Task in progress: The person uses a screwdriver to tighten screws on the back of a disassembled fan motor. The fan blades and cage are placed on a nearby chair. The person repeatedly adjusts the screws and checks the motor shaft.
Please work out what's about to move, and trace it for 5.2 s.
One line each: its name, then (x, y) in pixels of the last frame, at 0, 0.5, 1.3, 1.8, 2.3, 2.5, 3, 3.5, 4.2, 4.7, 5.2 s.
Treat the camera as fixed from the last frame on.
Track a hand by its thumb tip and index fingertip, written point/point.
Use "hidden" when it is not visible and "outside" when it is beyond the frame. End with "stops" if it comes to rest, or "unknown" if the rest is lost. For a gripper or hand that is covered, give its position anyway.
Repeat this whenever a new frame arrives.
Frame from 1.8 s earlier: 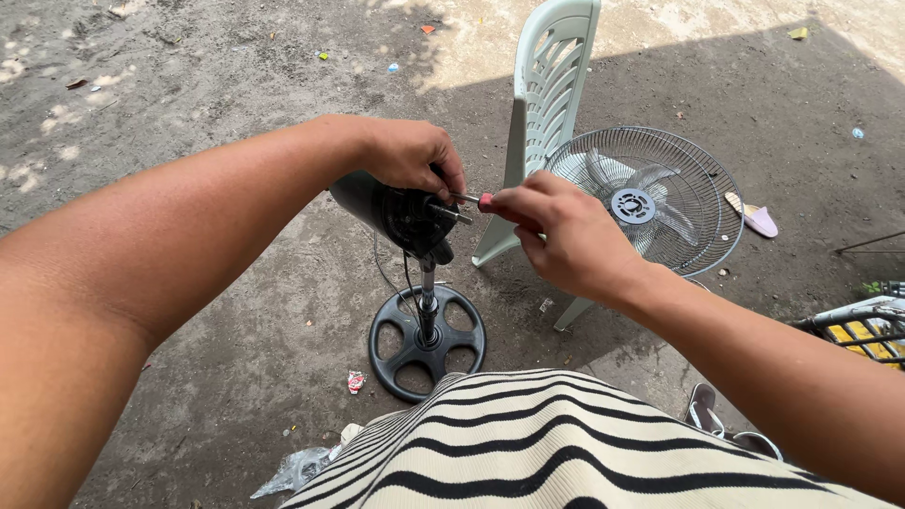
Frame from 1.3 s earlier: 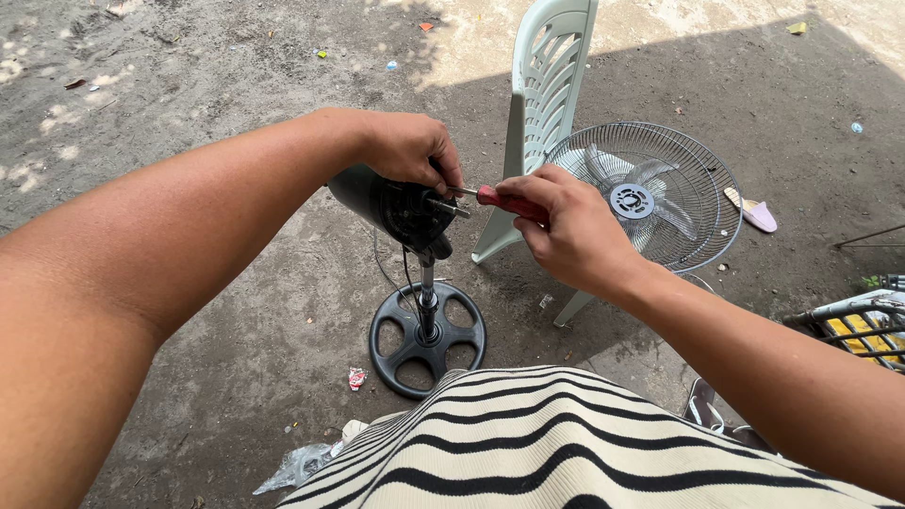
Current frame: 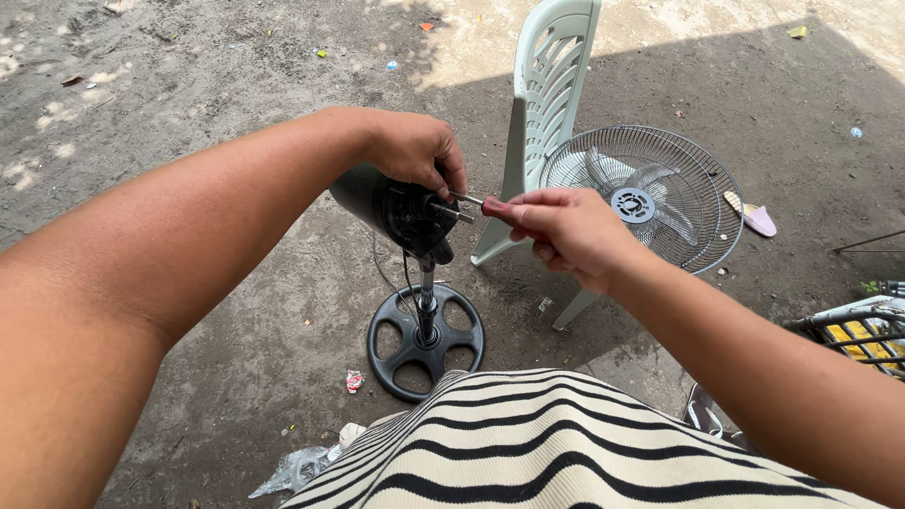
red-handled screwdriver: (495, 208) (496, 203) (497, 214) (492, 209) (509, 215) (508, 218) (509, 222) (513, 220) stops
left hand: (442, 198)/(459, 199) (463, 203)/(473, 207) (462, 201)/(479, 188) (488, 249)/(494, 250) (492, 213)/(506, 210) (490, 213)/(501, 203) (491, 202)/(495, 207) (497, 207)/(499, 211) (491, 204)/(506, 211) (497, 206)/(511, 212) (499, 212)/(507, 213)
right hand: (517, 212)/(504, 216) (512, 223)/(497, 193) (512, 236)/(510, 207) (523, 234)/(503, 202) (519, 239)/(529, 201) (523, 244)/(519, 195) (526, 252)/(516, 215) (531, 244)/(545, 200) (535, 237)/(533, 201) (542, 238)/(539, 206) (556, 225)/(546, 216)

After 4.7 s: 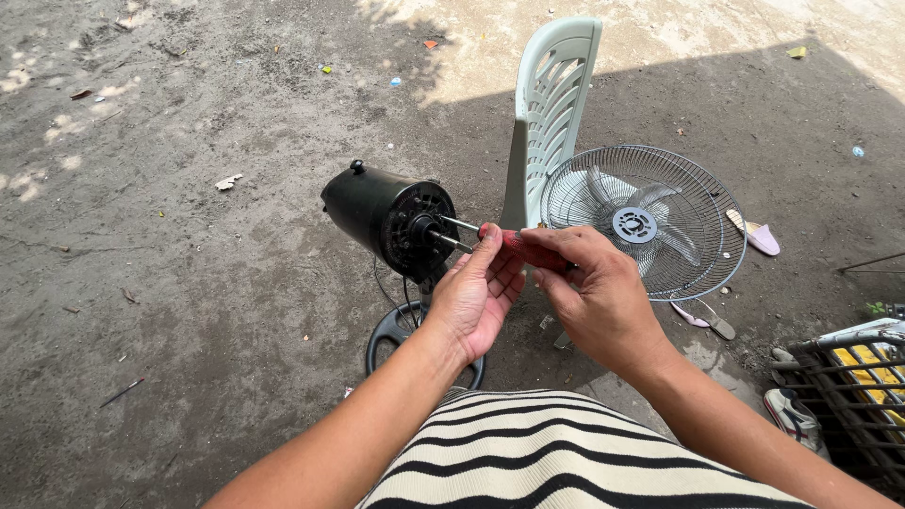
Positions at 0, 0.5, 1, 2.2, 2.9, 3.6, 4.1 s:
red-handled screwdriver: (508, 240) (510, 246) (504, 245) (506, 255) (507, 261) (506, 259) (506, 250)
left hand: (490, 232)/(504, 238) (492, 238)/(500, 239) (484, 238)/(504, 244) (487, 244)/(505, 246) (491, 251)/(506, 249) (489, 246)/(508, 247) (484, 242)/(503, 244)
right hand: (531, 267)/(529, 236) (547, 252)/(538, 243) (536, 255)/(521, 248) (533, 278)/(532, 259) (542, 276)/(535, 270) (543, 274)/(535, 272) (531, 286)/(536, 249)

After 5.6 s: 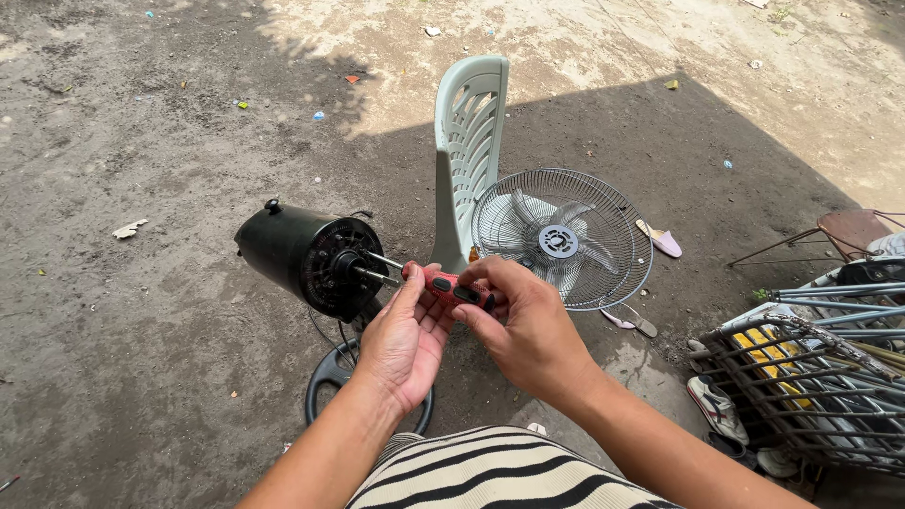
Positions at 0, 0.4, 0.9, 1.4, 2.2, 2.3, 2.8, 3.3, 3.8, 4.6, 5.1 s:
right hand: (456, 309)/(463, 281) (454, 308)/(466, 275) (468, 277)/(461, 284) (456, 311)/(459, 278) (454, 305)/(466, 274) (469, 285)/(468, 283) (453, 314)/(462, 278) (454, 298)/(464, 278) (461, 291)/(459, 285) (450, 305)/(458, 287) (451, 309)/(465, 279)

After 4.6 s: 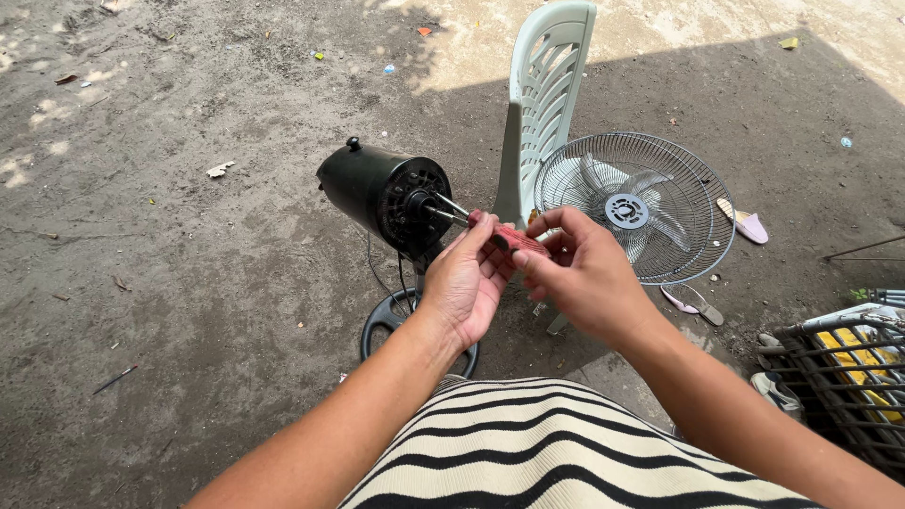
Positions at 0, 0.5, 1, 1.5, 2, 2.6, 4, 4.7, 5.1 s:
red-handled screwdriver: (498, 232) (494, 234) (497, 236) (496, 237) (497, 240) (508, 232) (627, 165) (629, 176) (678, 158)
small dark screw: hidden hidden hidden hidden hidden hidden (556, 175) (591, 176) (609, 176)
left hand: (482, 220)/(490, 220) (479, 221)/(489, 219) (483, 221)/(496, 221) (471, 260)/(477, 274) (437, 191)/(440, 191) (445, 205)/(448, 201) (448, 148)/(530, 154) (560, 191)/(562, 183) (621, 184)/(617, 170)
right hand: (517, 256)/(524, 240) (517, 259)/(533, 232) (542, 232)/(533, 242) (514, 267)/(516, 238) (513, 233)/(506, 256) (512, 267)/(509, 231) (568, 180)/(559, 178) (564, 193)/(565, 187) (619, 182)/(611, 176)

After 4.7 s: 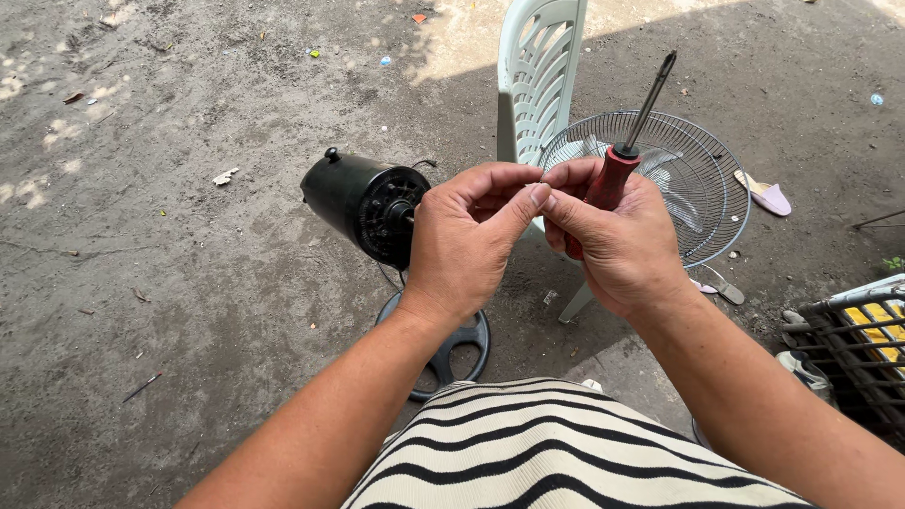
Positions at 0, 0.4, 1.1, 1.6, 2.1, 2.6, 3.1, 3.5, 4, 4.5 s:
red-handled screwdriver: (615, 170) (671, 145) (725, 141) (731, 173) (741, 116) (789, 69) (779, 100) (758, 114) (735, 134) (726, 142)
small dark screw: (574, 172) (595, 170) (660, 180) (663, 206) (686, 155) (738, 108) (733, 130) (664, 156) hidden hidden
left hand: (539, 191)/(543, 181) (605, 180)/(603, 164) (670, 191)/(659, 188) (674, 217)/(667, 208) (700, 166)/(689, 159) (752, 116)/(741, 108) (743, 137)/(734, 133) (665, 163)/(659, 158) (610, 207)/(604, 205) (603, 209)/(596, 213)
right hand: (545, 192)/(547, 185) (607, 176)/(599, 168) (673, 180)/(665, 180) (673, 204)/(667, 206) (695, 152)/(681, 151) (749, 106)/(739, 107) (741, 128)/(729, 132) (722, 134)/(710, 140) (710, 155)/(700, 158) (702, 162)/(696, 166)

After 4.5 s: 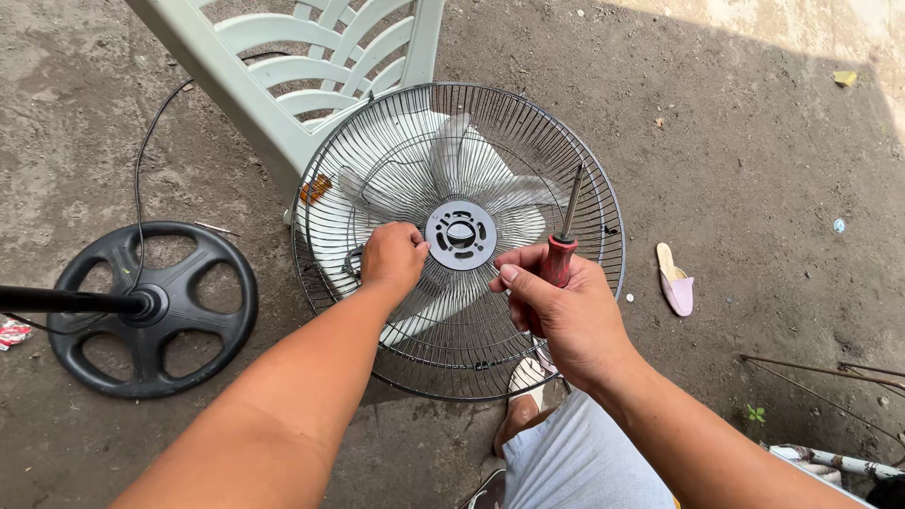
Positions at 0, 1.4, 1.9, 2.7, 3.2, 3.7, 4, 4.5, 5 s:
red-handled screwdriver: (559, 254) (120, 339) outside outside outside outside outside outside outside
left hand: (426, 247)/(417, 247) outside outside unknown
right hand: (508, 270)/(503, 268) (54, 426)/(71, 415) outside outside outside outside outside unknown

